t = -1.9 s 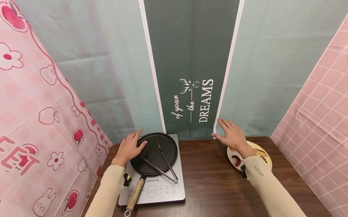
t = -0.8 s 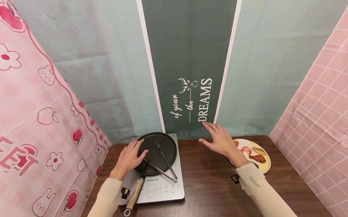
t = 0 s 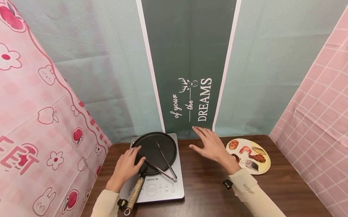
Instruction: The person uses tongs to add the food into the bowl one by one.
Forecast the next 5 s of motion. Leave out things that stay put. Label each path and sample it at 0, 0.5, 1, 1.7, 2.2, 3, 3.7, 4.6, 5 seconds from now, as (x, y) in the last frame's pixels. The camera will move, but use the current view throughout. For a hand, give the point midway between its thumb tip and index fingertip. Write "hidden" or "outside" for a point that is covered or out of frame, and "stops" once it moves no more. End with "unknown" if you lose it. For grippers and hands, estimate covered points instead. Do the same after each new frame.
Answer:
left hand: (144, 154) (143, 160) (141, 166) (141, 173) (142, 182) (143, 189) stops
right hand: (195, 138) (191, 141) (187, 144) (180, 151) (175, 156) (169, 164) (166, 169) (169, 168) (173, 168)

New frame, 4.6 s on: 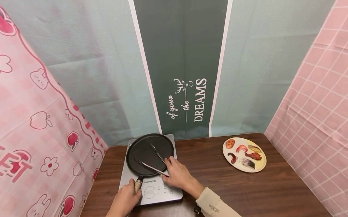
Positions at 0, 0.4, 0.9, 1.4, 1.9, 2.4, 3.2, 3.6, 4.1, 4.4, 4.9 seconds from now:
metal tongs with black tips: (157, 165) (157, 163) (157, 163) (158, 162) (163, 157) (167, 155) (177, 151) (184, 149) (191, 147) (195, 146) (202, 145)
right hand: (167, 169) (170, 169) (169, 166) (169, 166) (176, 164) (177, 157) (187, 156) (193, 154) (201, 153) (205, 153) (212, 152)

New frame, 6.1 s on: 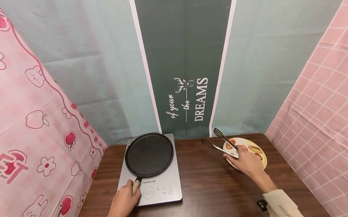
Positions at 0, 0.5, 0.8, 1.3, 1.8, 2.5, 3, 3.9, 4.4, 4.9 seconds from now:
metal tongs with black tips: (223, 145) (233, 146) (237, 147) (242, 148) (243, 150) (243, 150) (243, 149) (246, 149) (249, 148) (251, 148)
orange-red food slice: (231, 143) (231, 143) (231, 143) (231, 143) (231, 143) (231, 143) (231, 143) (233, 140) (235, 139) (238, 138)
right hand: (236, 155) (246, 157) (250, 155) (255, 154) (258, 158) (256, 159) (256, 160) (260, 160) (264, 158) (265, 158)

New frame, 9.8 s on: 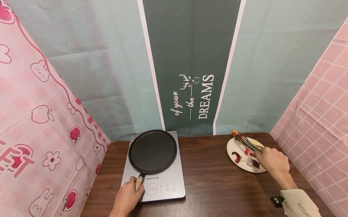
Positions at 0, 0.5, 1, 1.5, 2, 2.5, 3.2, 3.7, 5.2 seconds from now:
metal tongs with black tips: (251, 146) (249, 144) (247, 143) (246, 142) (244, 141) (241, 140) (236, 139) (232, 137) (221, 135)
orange-red food slice: (235, 133) (233, 132) (231, 131) (228, 129) (226, 127) (223, 126) (217, 125) (214, 124) (200, 122)
right hand: (266, 156) (263, 155) (261, 154) (258, 152) (255, 149) (252, 148) (246, 147) (243, 145) (233, 144)

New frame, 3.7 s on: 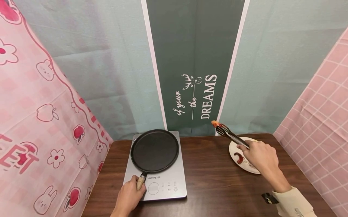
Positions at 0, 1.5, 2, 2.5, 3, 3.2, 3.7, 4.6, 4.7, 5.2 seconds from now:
metal tongs with black tips: (235, 138) (223, 135) (218, 133) (213, 133) (207, 134) (204, 135) (199, 136) (191, 138) (189, 139) (186, 139)
orange-red food slice: (216, 124) (202, 122) (198, 121) (192, 121) (187, 122) (184, 123) (178, 125) (172, 128) (170, 129) (167, 130)
right hand: (245, 146) (235, 144) (231, 141) (226, 143) (220, 143) (217, 143) (211, 144) (202, 145) (201, 145) (197, 146)

